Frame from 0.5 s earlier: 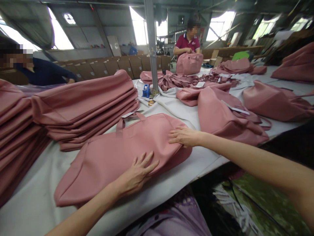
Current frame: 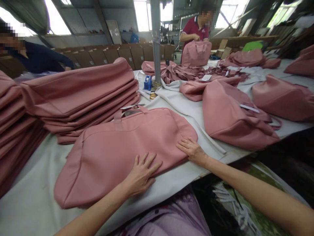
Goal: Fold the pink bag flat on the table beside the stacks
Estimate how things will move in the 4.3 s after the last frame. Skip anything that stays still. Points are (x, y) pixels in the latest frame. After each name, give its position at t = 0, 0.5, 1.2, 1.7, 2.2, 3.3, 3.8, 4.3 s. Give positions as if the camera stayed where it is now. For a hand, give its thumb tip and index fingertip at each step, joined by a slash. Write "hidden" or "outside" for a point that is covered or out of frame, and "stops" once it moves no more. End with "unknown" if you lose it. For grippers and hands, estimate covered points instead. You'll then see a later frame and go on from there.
pink bag with tags: (128, 152) (127, 154) (128, 154) (154, 142) (149, 145) (148, 147) (148, 155) (109, 171)
left hand: (154, 178)/(164, 162) (166, 152)/(170, 148) (177, 168)/(179, 152) (178, 171)/(180, 156) (123, 174)/(123, 155) (84, 167)/(64, 169) (64, 198)/(60, 203) (49, 202)/(64, 203)
right hand: (188, 151)/(177, 145) (181, 172)/(175, 164) (176, 171)/(171, 163) (177, 140)/(171, 136) unknown

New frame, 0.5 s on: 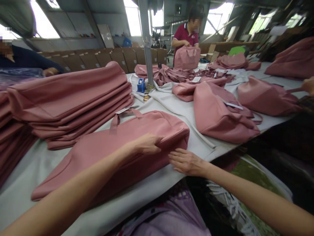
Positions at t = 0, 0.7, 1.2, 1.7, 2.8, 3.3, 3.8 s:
pink bag with tags: (120, 154) (122, 155) (148, 142) (143, 144) (142, 147) (141, 154) (103, 171)
left hand: (158, 149)/(162, 145) (170, 164)/(172, 149) (171, 167)/(173, 153) (117, 174)/(117, 157) (76, 171)/(54, 176) (55, 205)/(51, 211) (39, 208)/(55, 209)
right hand: (174, 167)/(168, 161) (169, 168)/(165, 161) (170, 138)/(164, 135) unknown

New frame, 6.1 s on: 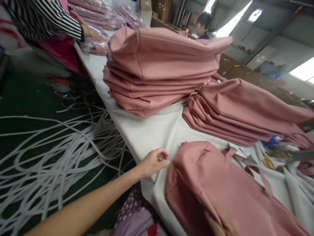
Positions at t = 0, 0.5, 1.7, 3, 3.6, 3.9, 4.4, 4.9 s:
pink bag with tags: (235, 200) (236, 207) (231, 204) (234, 210) (234, 207) (231, 208) (226, 201) (225, 197)
left hand: (167, 162)/(166, 157) (175, 177)/(180, 175) (173, 176)/(173, 177) (170, 180)/(167, 178) (166, 178)/(169, 175) (165, 175)/(168, 178) (164, 172)/(168, 176) (168, 184)/(168, 182)
right hand: (207, 210)/(202, 195) (205, 211)/(201, 194) (188, 220)/(186, 200) (191, 224)/(190, 201) (191, 223)/(189, 202) (193, 224)/(189, 202) (179, 220)/(185, 187) (189, 207)/(189, 182)

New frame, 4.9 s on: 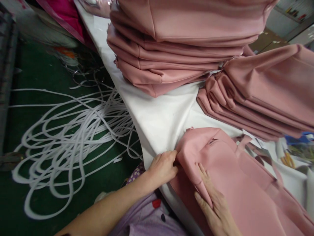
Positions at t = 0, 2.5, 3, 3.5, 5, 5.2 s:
pink bag with tags: (240, 190) (250, 226) outside (237, 224) (232, 158) (224, 152)
left hand: (174, 167)/(175, 164) (190, 177)/(201, 170) outside/(238, 226) (203, 222)/(223, 222) (178, 137)/(173, 147) (184, 141)/(177, 147)

